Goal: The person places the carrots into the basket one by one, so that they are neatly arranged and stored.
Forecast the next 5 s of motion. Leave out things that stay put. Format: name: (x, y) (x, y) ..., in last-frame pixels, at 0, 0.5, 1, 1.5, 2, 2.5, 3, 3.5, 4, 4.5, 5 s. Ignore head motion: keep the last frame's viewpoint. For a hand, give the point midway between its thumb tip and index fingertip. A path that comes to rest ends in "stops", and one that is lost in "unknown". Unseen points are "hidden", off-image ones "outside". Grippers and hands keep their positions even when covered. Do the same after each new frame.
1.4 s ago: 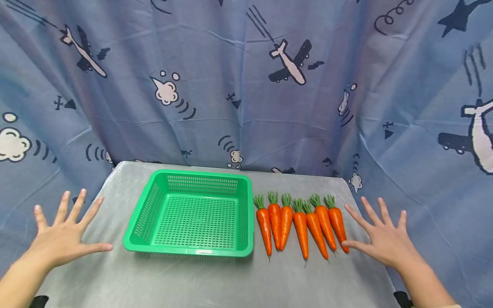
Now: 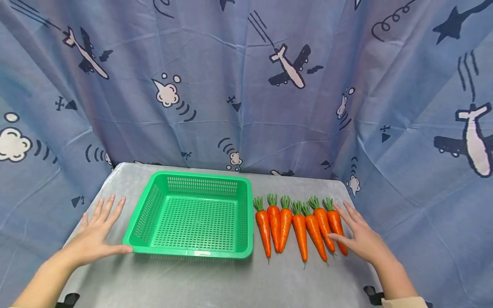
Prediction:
orange carrot with green top: (336, 227) (336, 227) (336, 227) (336, 227) (337, 227) (338, 226) (333, 219) (323, 212) (305, 204) (281, 199) (257, 197)
left hand: (138, 223) (148, 228) stops
right hand: (339, 218) (341, 217) (340, 218) (340, 214) (337, 217) (343, 215) (341, 206) (331, 200) (313, 192) (290, 186) (264, 183)

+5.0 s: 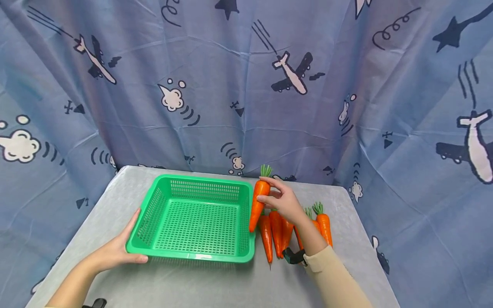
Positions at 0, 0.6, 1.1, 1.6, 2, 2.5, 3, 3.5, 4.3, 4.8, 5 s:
orange carrot with green top: (259, 200) (225, 197) (201, 196) (182, 206) (172, 211) (163, 221) (162, 222) (162, 221) (188, 230) stops
right hand: (266, 187) (231, 184) (210, 182) (189, 194) (180, 200) (172, 209) (171, 210) (171, 208) (184, 195) (193, 198) (196, 208)

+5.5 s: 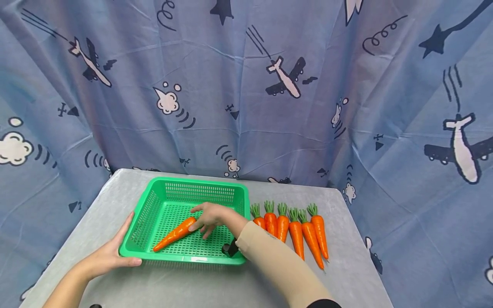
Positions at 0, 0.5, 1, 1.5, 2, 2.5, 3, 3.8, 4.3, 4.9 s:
orange carrot with green top: (180, 232) (177, 228) (171, 225) (161, 223) stops
right hand: (198, 220) (186, 217) (179, 214) (169, 212) (164, 212) (166, 212) (171, 205) (187, 191) (224, 185) (277, 191)

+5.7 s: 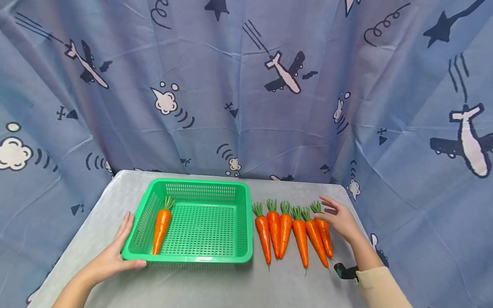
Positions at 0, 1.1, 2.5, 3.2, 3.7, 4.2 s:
orange carrot with green top: (325, 234) (325, 230) (305, 197) (280, 192) (260, 193) (238, 191)
right hand: (324, 203) (327, 220) (313, 185) (288, 179) (266, 180) (245, 179)

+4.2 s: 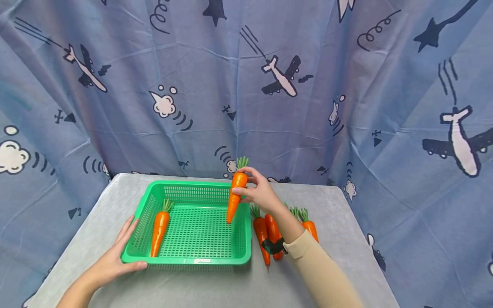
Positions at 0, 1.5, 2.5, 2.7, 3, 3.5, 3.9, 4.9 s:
orange carrot with green top: (236, 192) (182, 207) (172, 221) (172, 223) (172, 226) (172, 228) stops
right hand: (243, 180) (188, 197) (178, 212) (178, 214) (178, 217) (178, 219) (181, 216) (192, 202)

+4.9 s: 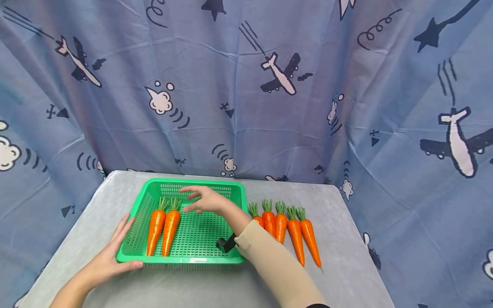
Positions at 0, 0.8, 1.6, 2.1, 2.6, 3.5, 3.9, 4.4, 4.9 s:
right hand: (189, 201) (207, 199) (239, 196) (255, 195) (274, 197) (306, 200) (315, 208) (313, 218) (310, 223)

